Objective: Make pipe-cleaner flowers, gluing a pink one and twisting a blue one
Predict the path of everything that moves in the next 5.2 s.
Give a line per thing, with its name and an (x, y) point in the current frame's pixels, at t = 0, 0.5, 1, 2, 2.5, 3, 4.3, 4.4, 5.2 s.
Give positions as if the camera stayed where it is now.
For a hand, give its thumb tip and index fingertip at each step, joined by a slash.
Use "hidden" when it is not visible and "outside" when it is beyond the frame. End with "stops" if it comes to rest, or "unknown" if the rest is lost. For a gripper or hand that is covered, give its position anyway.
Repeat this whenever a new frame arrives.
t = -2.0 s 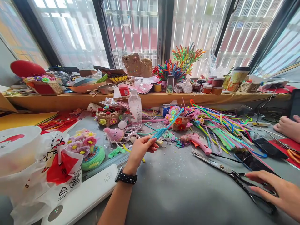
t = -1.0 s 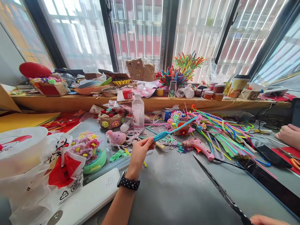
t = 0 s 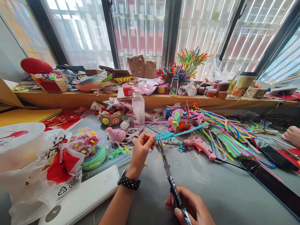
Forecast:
blue pipe-cleaner bundle: (174, 135) (180, 140) (180, 142) (183, 144) (182, 143) (182, 144) (181, 140) (180, 139) (177, 138)
left hand: (156, 137)/(152, 142) (160, 139)/(156, 145) (160, 141)/(160, 148) (161, 141)/(160, 152) (161, 142)/(158, 153) (162, 142)/(160, 152) (158, 140)/(157, 151) (156, 139)/(155, 150) (155, 139)/(155, 150)

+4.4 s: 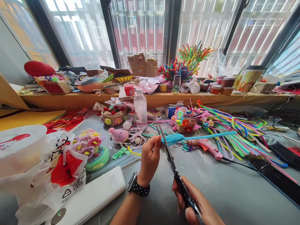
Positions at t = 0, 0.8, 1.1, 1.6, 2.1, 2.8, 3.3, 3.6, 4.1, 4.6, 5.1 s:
right hand: (187, 213)/(174, 194) (194, 220)/(171, 193) (188, 208)/(175, 194) (192, 206)/(177, 195) (188, 211)/(179, 196) (176, 203)/(178, 198) (187, 202)/(182, 198) (183, 200)/(183, 198) (179, 202)/(179, 198) (183, 202)/(183, 197) (184, 204)/(183, 198)

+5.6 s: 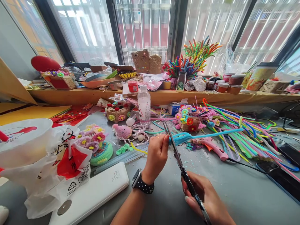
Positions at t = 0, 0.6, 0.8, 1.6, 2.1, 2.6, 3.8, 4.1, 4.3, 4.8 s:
black-handled metal scissors: (183, 170) (185, 168) (185, 168) (203, 173) (208, 170) stops
blue pipe-cleaner bundle: (192, 137) (184, 134) (179, 134) (178, 135) (179, 134) (180, 135) (183, 133) (193, 133) (191, 139) (179, 143)
left hand: (168, 138)/(167, 149) (169, 138)/(167, 149) (168, 137)/(166, 148) (164, 135)/(164, 144) (176, 143)/(175, 151) (176, 143)/(178, 151) (171, 145)/(173, 145) (174, 143)/(173, 140) (176, 139)/(178, 143) (177, 141)/(178, 140)
right hand: (182, 200)/(189, 196) (184, 192)/(190, 192) (181, 187)/(192, 193) (222, 194)/(213, 181) (191, 161)/(188, 148) (181, 150)/(177, 147) (186, 138)/(185, 136) (186, 138)/(186, 140) (187, 141)/(184, 135) (184, 140)/(180, 133)

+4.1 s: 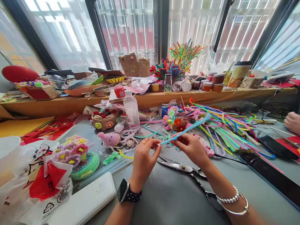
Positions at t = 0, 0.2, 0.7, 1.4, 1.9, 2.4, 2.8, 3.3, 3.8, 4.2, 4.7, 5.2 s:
black-handled metal scissors: (192, 172) (192, 172) (192, 172) (192, 172) (192, 172) (192, 171) (197, 167) stops
blue pipe-cleaner bundle: (178, 135) (176, 141) (164, 146) (160, 147) (149, 144) (150, 145) (156, 147) (158, 148) (160, 148) (162, 147) (170, 143) (161, 151)
left hand: (160, 147)/(160, 144) (161, 143)/(164, 146) (161, 145)/(164, 143) (159, 143)/(158, 142) (149, 138)/(147, 139) (151, 139)/(150, 139) (157, 142)/(153, 145) (158, 143)/(156, 146) (158, 143)/(158, 149) (156, 142)/(156, 142) (165, 149)/(164, 153) (158, 143)/(157, 149)
right hand: (171, 141)/(172, 143) (172, 143)/(169, 138) (168, 143)/(164, 137) (166, 141)/(168, 145) (175, 164)/(175, 165) (208, 190)/(203, 175) (180, 165)/(179, 156) (160, 144)/(159, 149) (159, 147)/(159, 148) (162, 145)/(162, 148) (173, 137)/(174, 140) (159, 151)/(163, 155)

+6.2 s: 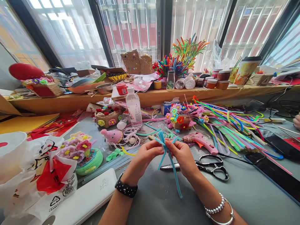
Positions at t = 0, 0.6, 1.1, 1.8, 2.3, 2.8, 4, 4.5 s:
left hand: (165, 148)/(169, 141) (163, 142)/(165, 141) (168, 146)/(168, 144) (168, 147)/(165, 145) (162, 142)/(158, 141) (163, 145)/(160, 147) (162, 141)/(163, 143) (160, 140)/(160, 141)
right hand: (165, 142)/(168, 152) (167, 144)/(170, 131) (165, 145)/(166, 145) (169, 140)/(173, 145) (167, 142)/(169, 147) (166, 146)/(166, 150) (166, 145)/(171, 151) (168, 143)/(172, 148)

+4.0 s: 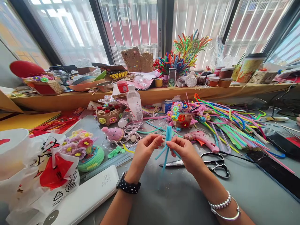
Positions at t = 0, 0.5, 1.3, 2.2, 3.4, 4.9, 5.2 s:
blue pipe-cleaner bundle: (168, 145) (169, 142) (164, 150) (167, 145) (166, 146) (163, 146) (166, 153)
left hand: (163, 139)/(164, 140) (161, 138)/(161, 139) (163, 141)/(161, 143) (164, 143)/(162, 141) (168, 145)/(168, 144) (164, 145)/(158, 135) (169, 151)/(163, 137)
right hand: (167, 143)/(172, 149) (169, 140)/(173, 145) (162, 149)/(169, 153) (167, 142)/(169, 145) (171, 139)/(170, 144) (170, 141)/(171, 141) (170, 143)/(171, 147)

